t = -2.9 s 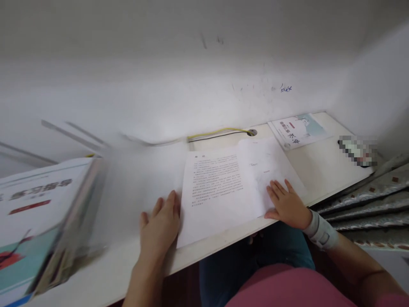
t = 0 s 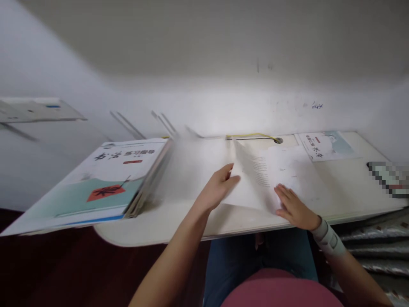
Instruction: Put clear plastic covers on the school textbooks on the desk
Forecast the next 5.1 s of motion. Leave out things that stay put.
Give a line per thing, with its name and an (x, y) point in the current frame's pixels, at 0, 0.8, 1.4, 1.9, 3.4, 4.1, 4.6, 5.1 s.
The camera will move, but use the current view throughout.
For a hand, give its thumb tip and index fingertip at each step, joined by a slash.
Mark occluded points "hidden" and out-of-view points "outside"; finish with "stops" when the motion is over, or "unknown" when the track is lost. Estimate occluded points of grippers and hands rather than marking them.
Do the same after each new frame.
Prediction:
pink history workbook: (272, 177) (299, 184) (296, 184) (299, 184) (284, 183) (285, 186) (283, 186) (280, 186)
left hand: (243, 177)/(246, 168) (277, 205)/(271, 190) (277, 205)/(272, 190) (278, 208)/(275, 191) (255, 217)/(255, 202) (255, 223)/(257, 215) (252, 223)/(256, 218) (249, 223)/(253, 217)
right hand: (277, 211)/(275, 188) (323, 184)/(314, 178) (322, 183)/(319, 178) (304, 190)/(294, 175) (261, 208)/(252, 202) (252, 179)/(247, 169) (250, 164)/(247, 156) (268, 173)/(270, 158)

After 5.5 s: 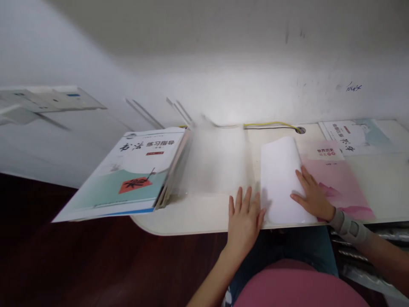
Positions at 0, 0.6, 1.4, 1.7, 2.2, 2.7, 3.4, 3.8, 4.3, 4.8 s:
pink history workbook: (307, 179) (307, 180) (307, 182) (307, 181) (306, 180) (307, 180) (301, 180) stops
left hand: (260, 209)/(258, 194) (244, 208)/(249, 196) (264, 228)/(265, 223) (261, 213)/(267, 219) (262, 213)/(273, 220) (264, 215)/(272, 219) (302, 221)/(304, 214) (292, 223)/(293, 221) (296, 226)/(296, 224) (292, 226)/(292, 225)
right hand: (292, 194)/(297, 169) (292, 192)/(295, 171) (294, 202)/(290, 178) (291, 205)/(287, 184) (280, 247)/(261, 219) (302, 168)/(300, 151) (289, 166)/(289, 150) (285, 172)/(284, 155) (285, 176)/(281, 161) (283, 176)/(283, 159)

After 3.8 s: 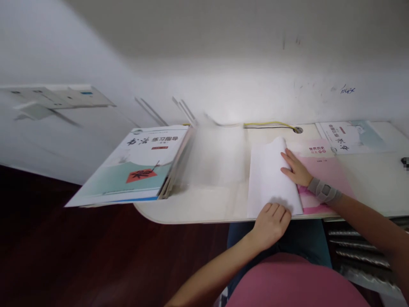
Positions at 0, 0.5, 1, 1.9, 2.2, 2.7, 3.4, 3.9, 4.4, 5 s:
pink history workbook: (294, 177) (294, 178) (293, 177) (290, 181) (290, 180) (289, 179) (319, 172) (314, 177) (306, 186) (297, 178)
clear plastic book cover: (292, 177) (292, 179) (291, 178) (290, 180) (290, 180) (286, 180) (315, 172) (312, 177) (304, 186) (295, 178)
left hand: (286, 215)/(287, 213) (289, 217)/(289, 217) (286, 218)/(286, 218) (277, 220)/(279, 217) (275, 214)/(274, 211) (225, 191)/(221, 176) (298, 167)/(285, 152) (293, 155)/(285, 146) (286, 144)/(280, 149) (269, 144)/(269, 141)
right hand: (281, 168)/(280, 153) (282, 173)/(278, 159) (280, 173)/(279, 156) (275, 180)/(276, 160) (274, 180)/(276, 162) (271, 233)/(272, 198) (319, 195)/(318, 187) (352, 172)/(348, 168) (345, 166)/(341, 167) (324, 155)/(321, 154)

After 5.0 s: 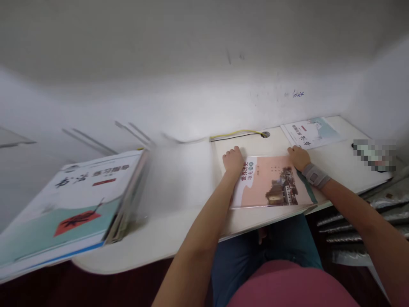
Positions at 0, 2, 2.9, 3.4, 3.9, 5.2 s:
pink history workbook: (272, 181) (276, 180) (274, 177) (274, 180) (276, 181) (316, 129)
clear plastic book cover: (272, 181) (276, 180) (274, 177) (274, 180) (276, 181) (316, 129)
left hand: (238, 153)/(239, 151) (238, 158)/(232, 153) (241, 158)/(237, 165) (252, 159)/(249, 159) (246, 152)/(243, 150) (295, 131)/(295, 132)
right hand: (292, 154)/(291, 153) (300, 149)/(299, 143) (298, 143)/(302, 152) (286, 160)/(285, 159) (286, 160)/(285, 158) (330, 142)/(329, 137)

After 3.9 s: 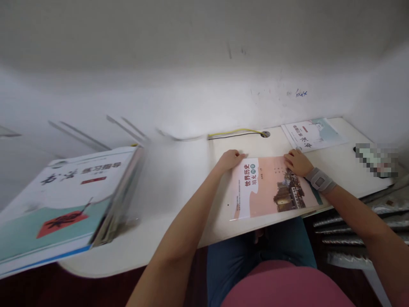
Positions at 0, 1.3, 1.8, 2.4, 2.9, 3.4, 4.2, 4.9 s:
pink history workbook: (275, 186) (317, 133) (317, 133) (316, 134) (309, 137) stops
clear plastic book cover: (275, 186) (317, 133) (317, 133) (316, 134) (309, 137) stops
clear plastic book cover: hidden (175, 175) (175, 175) (175, 175) (177, 176) (191, 183) (256, 185) (229, 195)
white and teal calligraphy book: (65, 201) (65, 201) (65, 201) (65, 201) (65, 201) (65, 201) (65, 201) (32, 215)
left hand: (245, 153)/(242, 151) (296, 132)/(296, 133) unknown
right hand: (286, 162)/(285, 160) (332, 145)/(331, 139) unknown

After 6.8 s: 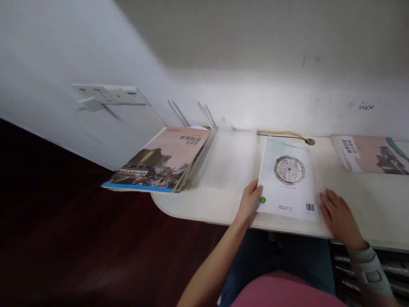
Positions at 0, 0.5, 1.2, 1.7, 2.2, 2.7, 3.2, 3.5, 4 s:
white and teal calligraphy book: (288, 179) (273, 179) (266, 181) (264, 182) (263, 181) (262, 181) (277, 183) stops
left hand: (265, 187)/(266, 181) (244, 187)/(245, 181) (229, 192)/(225, 185) (262, 201)/(262, 187) (244, 197)/(236, 184) (251, 201)/(258, 179) (305, 222)/(309, 196) (299, 211)/(313, 205) (308, 212)/(320, 206)
right hand: (324, 207)/(321, 196) (322, 208)/(320, 196) (322, 208)/(321, 196) (295, 211)/(295, 195) (285, 216)/(284, 196) (286, 214)/(285, 196) (312, 198)/(307, 191) (329, 200)/(327, 187) (328, 213)/(329, 196)

